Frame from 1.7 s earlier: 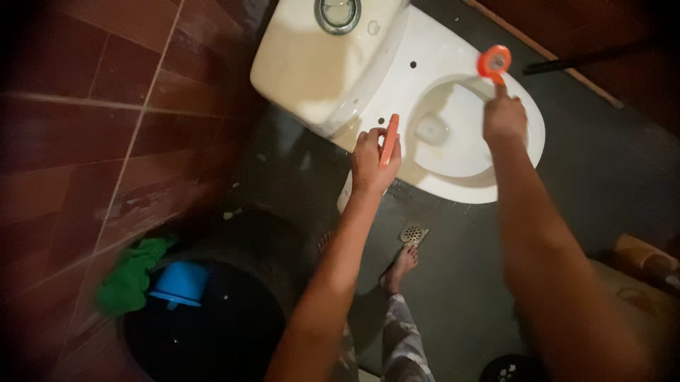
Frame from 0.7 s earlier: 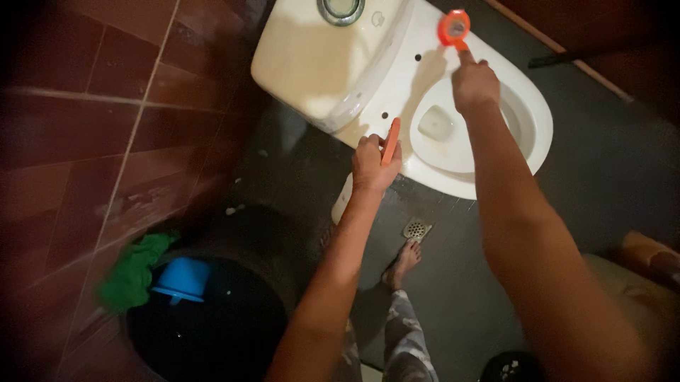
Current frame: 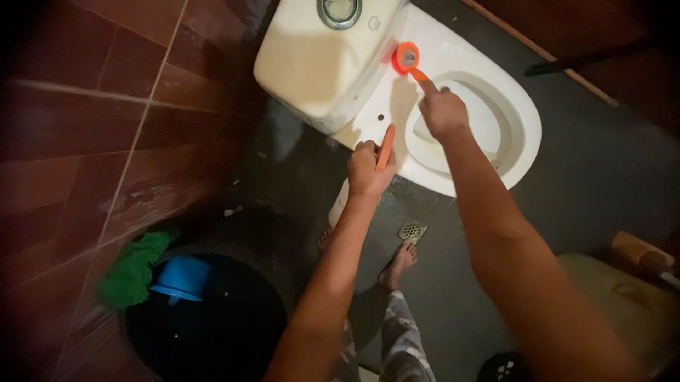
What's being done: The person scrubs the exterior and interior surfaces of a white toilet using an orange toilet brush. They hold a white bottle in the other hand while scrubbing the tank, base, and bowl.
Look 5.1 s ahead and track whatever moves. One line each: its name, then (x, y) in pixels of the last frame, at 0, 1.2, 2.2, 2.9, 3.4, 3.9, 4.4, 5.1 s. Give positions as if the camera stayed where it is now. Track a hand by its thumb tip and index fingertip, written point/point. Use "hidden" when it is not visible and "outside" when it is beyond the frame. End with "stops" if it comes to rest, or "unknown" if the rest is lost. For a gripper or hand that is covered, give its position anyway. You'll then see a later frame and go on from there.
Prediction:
orange toilet brush: (413, 70) (411, 87) (382, 122) (383, 165) (385, 165) (392, 171) (402, 183) (420, 189)
white spray bottle with orange trigger: (345, 193) (345, 165) (325, 210) (323, 236) (325, 241) (325, 252) (325, 251) (338, 250)
left hand: (391, 149)/(380, 157) (403, 110)/(393, 113) (376, 169)/(372, 166) (370, 198)/(363, 194) (373, 207)/(365, 200) (374, 216)/(366, 211) (376, 221)/(369, 211) (393, 220)/(385, 213)
right hand: (426, 100)/(424, 78) (415, 114)/(415, 93) (385, 150)/(389, 138) (392, 194)/(388, 171) (392, 200)/(390, 173) (395, 204)/(399, 188) (405, 220)/(408, 199) (419, 223)/(425, 206)

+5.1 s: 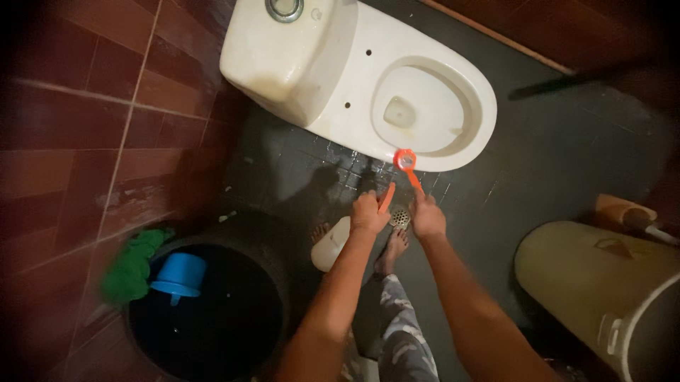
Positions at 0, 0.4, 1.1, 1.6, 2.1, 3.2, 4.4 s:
orange toilet brush: (409, 172) (410, 178) (423, 183) (394, 169) (422, 181) (460, 181) (464, 160)
white spray bottle with orange trigger: (335, 239) (333, 239) (336, 239) (337, 238) (340, 237) (362, 235) (384, 209)
left hand: (385, 204)/(377, 198) (385, 208)/(378, 202) (383, 213)/(378, 204) (389, 208)/(383, 203) (393, 212)/(386, 204) (417, 220)/(410, 208) (450, 188)/(441, 184)
right hand: (411, 204)/(416, 188) (413, 214)/(416, 194) (428, 218)/(431, 199) (399, 196)/(401, 184) (427, 213)/(430, 201) (459, 212)/(466, 196) (455, 186)/(464, 177)

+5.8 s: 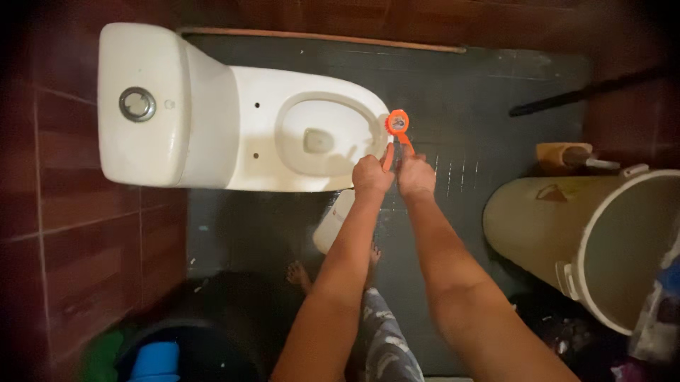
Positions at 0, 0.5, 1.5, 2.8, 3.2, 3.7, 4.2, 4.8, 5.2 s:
orange toilet brush: (402, 135) (400, 133) (396, 130) (388, 128) (385, 127) (374, 120) (359, 120) (353, 123) (325, 134)
white spray bottle with orange trigger: (338, 215) (334, 210) (328, 209) (318, 202) (311, 199) (302, 198) (293, 198) (285, 201) (282, 205)
left hand: (389, 160)/(380, 171) (379, 162)/(372, 165) (363, 154)/(359, 164) (345, 148)/(345, 156) (337, 137)/(336, 156) (324, 148)/(326, 148) (313, 146)/(311, 155) (301, 149)/(302, 159) (294, 156)/(292, 135)
right hand: (400, 164)/(405, 145) (398, 160)/(404, 145) (397, 156)/(401, 140) (390, 156)/(393, 138) (387, 154)/(389, 135) (377, 148)/(380, 131) (365, 147)/(367, 129) (360, 150)/(360, 132) (336, 161)/(333, 141)

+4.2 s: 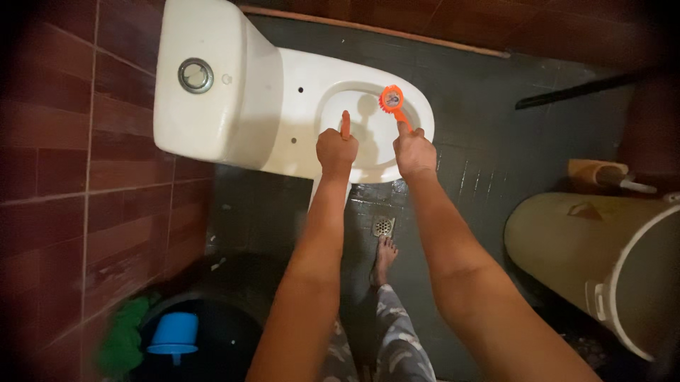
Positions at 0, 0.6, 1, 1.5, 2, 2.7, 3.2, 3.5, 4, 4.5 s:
orange toilet brush: (397, 112) (390, 115) (362, 123) (337, 176) (371, 182) (336, 166) (331, 145) (333, 126) (329, 119) (326, 118)
white spray bottle with orange trigger: (320, 184) (311, 186) (308, 190) (312, 199) (306, 212) (288, 157) (281, 145) (286, 143) (295, 137) (297, 134)
left hand: (346, 133)/(342, 143) (334, 135)/(333, 145) (326, 142)/(327, 121) (305, 157)/(299, 149) (293, 185)/(288, 176) (281, 138)/(275, 125) (283, 128)/(276, 117) (288, 125)/(279, 113) (298, 122)/(291, 110) (300, 119)/(292, 106)
right hand: (400, 141)/(403, 123) (394, 143)/(396, 125) (370, 151)/(369, 131) (349, 202)/(346, 183) (378, 209)/(379, 197) (350, 191)/(345, 176) (352, 169)/(342, 152) (350, 148)/(351, 136) (346, 144)/(340, 126) (346, 143)/(339, 124)

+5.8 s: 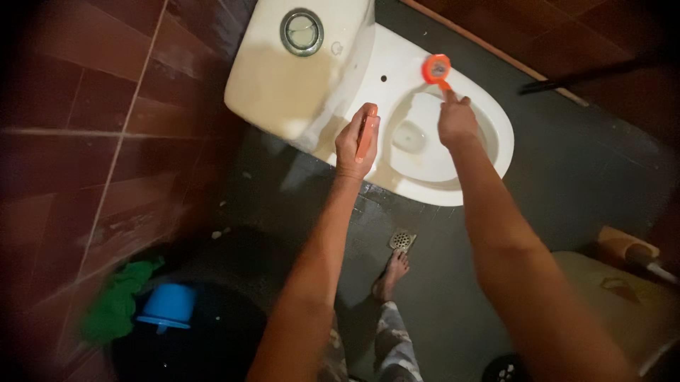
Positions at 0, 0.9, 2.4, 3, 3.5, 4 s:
orange toilet brush: (442, 82) (423, 94) (425, 94) (440, 95) (466, 105) (476, 113)
white spray bottle with orange trigger: (365, 135) (369, 112) (374, 92) (378, 93) stops
left hand: (376, 118)/(370, 105) (376, 98)/(374, 83) (381, 89)/(386, 67) stops
right hand: (444, 106)/(448, 89) (424, 117)/(427, 100) (432, 129)/(433, 109) (439, 125)/(447, 106) (464, 134)/(470, 117) (472, 140)/(480, 125)

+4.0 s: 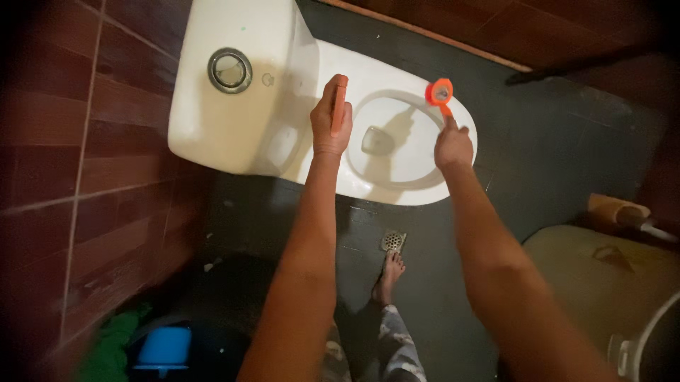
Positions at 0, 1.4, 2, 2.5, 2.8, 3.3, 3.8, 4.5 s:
orange toilet brush: (443, 105) (453, 104) (454, 121) (457, 131) (460, 123) (461, 133) (453, 147) (461, 146)
white spray bottle with orange trigger: (339, 106) (404, 115) (405, 134) (410, 144) (407, 146) (404, 146) (404, 150) (400, 165)
left hand: (341, 102)/(340, 75) (416, 105)/(413, 89) (423, 119)/(418, 104) (428, 126)/(424, 112) (425, 129)/(420, 117) (421, 130)/(414, 117) (420, 135)/(412, 121) (415, 148)/(410, 136)
right hand: (444, 133)/(449, 116) (456, 129)/(457, 112) (457, 153)/(459, 135) (456, 155)/(462, 142) (462, 146)/(464, 128) (460, 159)/(466, 148) (454, 177)/(457, 160) (462, 169)/(469, 153)

